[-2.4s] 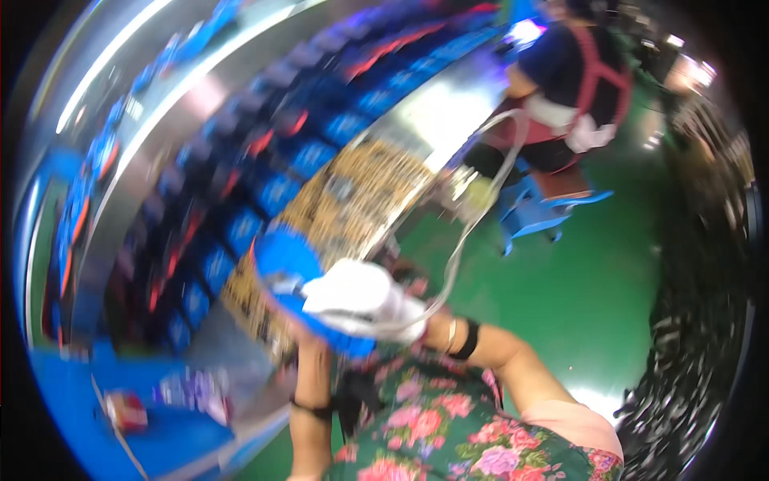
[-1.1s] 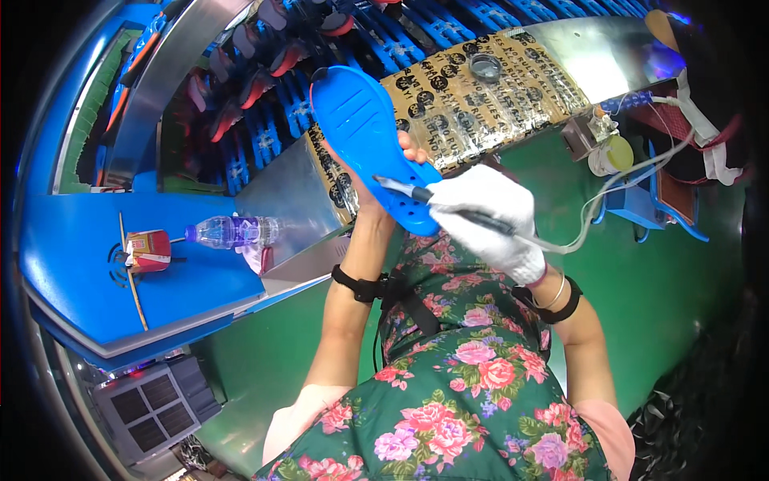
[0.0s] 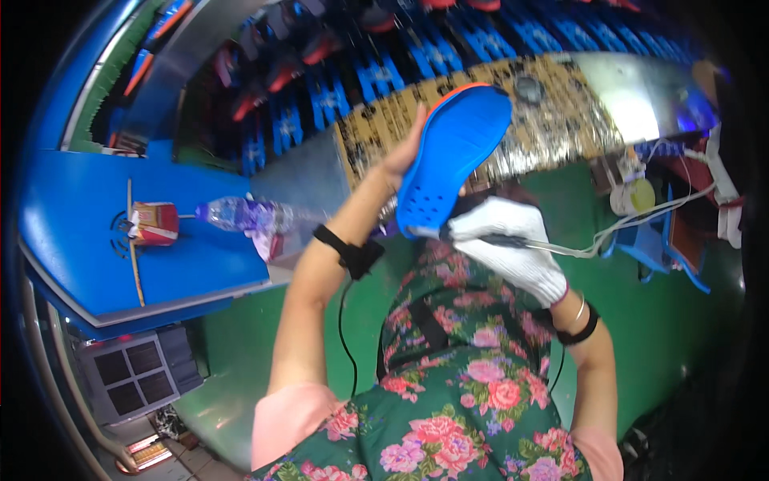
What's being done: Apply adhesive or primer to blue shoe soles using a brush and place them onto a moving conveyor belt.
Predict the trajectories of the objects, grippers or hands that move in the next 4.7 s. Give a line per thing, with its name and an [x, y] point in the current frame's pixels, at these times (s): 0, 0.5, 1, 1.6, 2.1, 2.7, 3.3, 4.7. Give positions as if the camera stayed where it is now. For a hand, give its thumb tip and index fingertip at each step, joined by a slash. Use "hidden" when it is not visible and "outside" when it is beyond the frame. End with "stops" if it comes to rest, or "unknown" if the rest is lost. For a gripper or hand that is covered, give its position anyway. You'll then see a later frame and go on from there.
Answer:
glue brush with tube: [463, 237] [495, 190] [492, 179] [462, 170] [462, 196] [463, 201] [470, 198] [467, 245]
blue shoe sole: [451, 156] [413, 173] [447, 182] [447, 175] [426, 155] [420, 127] [416, 109] [494, 114]
left hand: [415, 104]/[474, 132] [363, 165]/[402, 150] [405, 206]/[462, 175] [418, 195]/[466, 177] [405, 170]/[458, 150] [388, 142]/[460, 123] [377, 116]/[455, 101] [431, 96]/[500, 110]
right hand: [464, 244]/[462, 231] [509, 194]/[509, 182] [495, 198]/[500, 174] [471, 213]/[458, 189] [470, 217]/[473, 201] [470, 226]/[470, 212] [474, 222]/[480, 207] [479, 267]/[476, 252]

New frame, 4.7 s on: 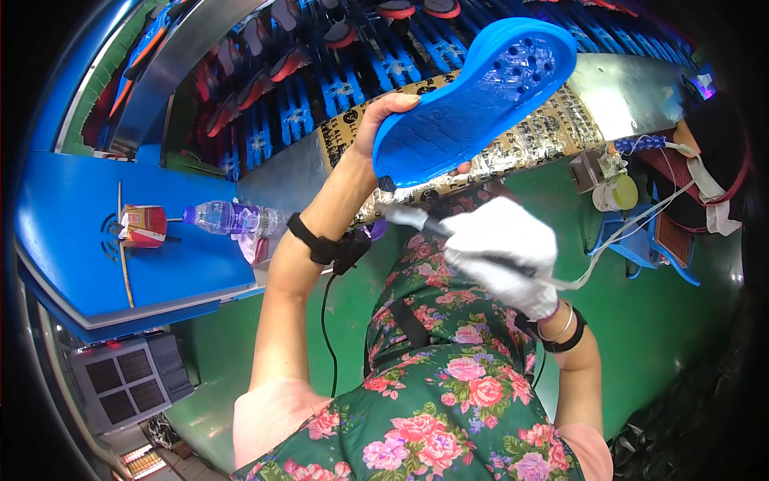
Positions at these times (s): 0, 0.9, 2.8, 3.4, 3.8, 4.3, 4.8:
glue brush with tube: [445, 233] [469, 176] [501, 151] [514, 153] [525, 152] [514, 152] [518, 156]
blue shoe sole: [471, 108] [440, 101] outside stops
left hand: [408, 91]/[477, 104] [396, 102]/[454, 100] unknown
right hand: [457, 256]/[453, 239] [476, 186]/[477, 170] [501, 151]/[503, 141] [516, 155]/[519, 146] stops

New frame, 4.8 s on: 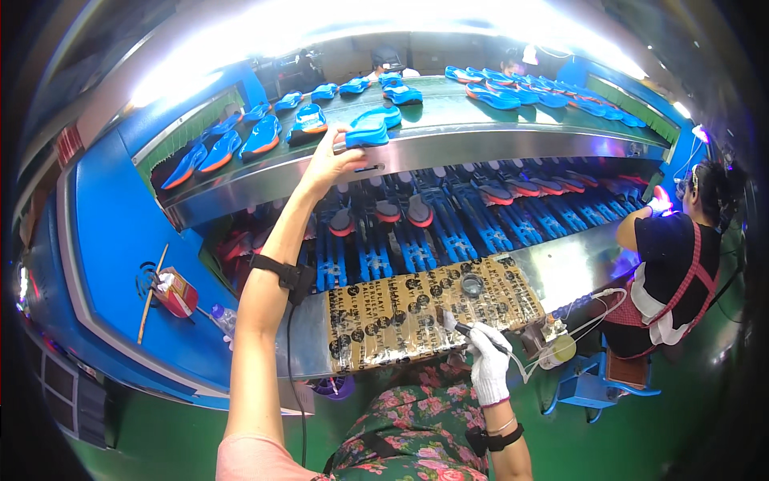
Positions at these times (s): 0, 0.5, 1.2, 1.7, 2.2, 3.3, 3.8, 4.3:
glue brush with tube: [472, 333] [476, 329] [432, 332] [432, 329] [419, 334] [408, 354] [421, 355] [409, 371]
blue shoe sole: [371, 125] [382, 206] [412, 361] [409, 349] [410, 349] [397, 338] [384, 325] [379, 315]
left hand: [361, 155]/[354, 134] [374, 231]/[365, 204] [378, 347]/[429, 347] [360, 332]/[417, 323] [369, 336]/[408, 327] [354, 322]/[411, 321] [344, 313]/[406, 324] [338, 304]/[398, 313]
right hand: [474, 335]/[477, 326] [482, 331]/[485, 323] [435, 341]/[437, 324] [436, 339]/[437, 324] [417, 355]/[415, 341] [415, 369]/[414, 357] [420, 365]/[421, 358] [411, 380]/[414, 369]

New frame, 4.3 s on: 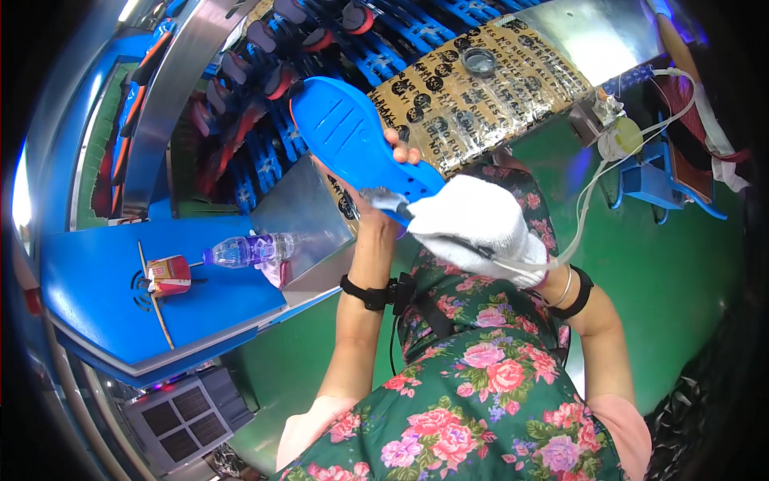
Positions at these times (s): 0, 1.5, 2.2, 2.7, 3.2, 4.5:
glue brush with tube: [421, 221] [466, 162] [437, 162] [414, 145] [402, 181] [408, 205]
blue shoe sole: [363, 150] [379, 130] [414, 178] [407, 164] [412, 169] [358, 131]
left hand: [307, 164]/[384, 136] [344, 127]/[372, 105] [378, 204]/[431, 170] [356, 189]/[425, 152] [384, 193]/[426, 160] [317, 157]/[390, 113]
right hand: [430, 232]/[425, 218] [475, 165]/[472, 152] [446, 171]/[439, 151] [429, 158]/[419, 135] [420, 197]/[406, 180] [423, 223]/[415, 212]

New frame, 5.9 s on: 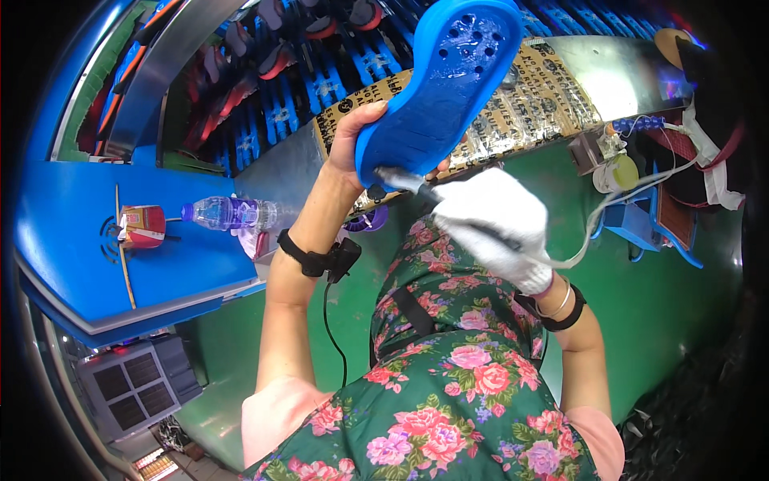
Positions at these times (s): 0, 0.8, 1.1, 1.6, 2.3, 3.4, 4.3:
glue brush with tube: [439, 201] [472, 111] [532, 138] [481, 142] [499, 135] [491, 143] [470, 149]
blue shoe sole: [435, 96] [413, 109] [280, 30] outside outside stops
left hand: [372, 95]/[446, 99] [375, 118]/[426, 115] [209, 101]/[338, 19] outside outside outside [375, 165]/[451, 158]
right hand: [446, 227]/[444, 214] [468, 133]/[468, 117] [544, 145]/[545, 126] [490, 147]/[489, 131] [504, 137]/[504, 124] [498, 146]/[497, 132] [471, 161]/[470, 139]

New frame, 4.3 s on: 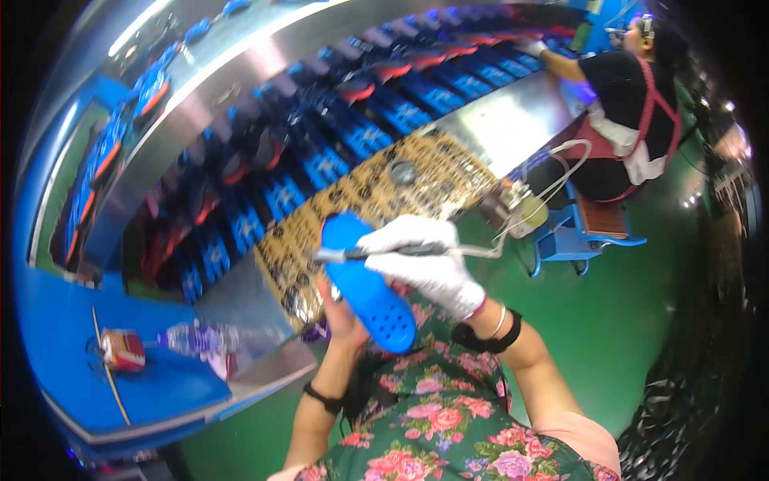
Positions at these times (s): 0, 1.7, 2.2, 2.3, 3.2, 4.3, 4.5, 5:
glue brush with tube: [373, 254] [355, 268] [363, 298] [366, 289] [363, 326] [378, 262] [365, 268] [357, 249]
blue shoe sole: [365, 283] [336, 267] [316, 259] [318, 258] [311, 253] [314, 269] [332, 285] [332, 263]
left hand: [310, 281]/[369, 260] [285, 267]/[332, 235] [273, 270]/[345, 258] [273, 269]/[345, 258] [260, 249]/[325, 233] [273, 279]/[307, 255] [305, 296]/[343, 272] [304, 276]/[352, 243]
right hand: [376, 263]/[371, 246] [364, 290]/[359, 277] [370, 310]/[364, 297] [371, 305]/[367, 292] [372, 331]/[366, 322] [386, 262]/[382, 252] [376, 267]/[370, 255] [366, 264]/[361, 247]

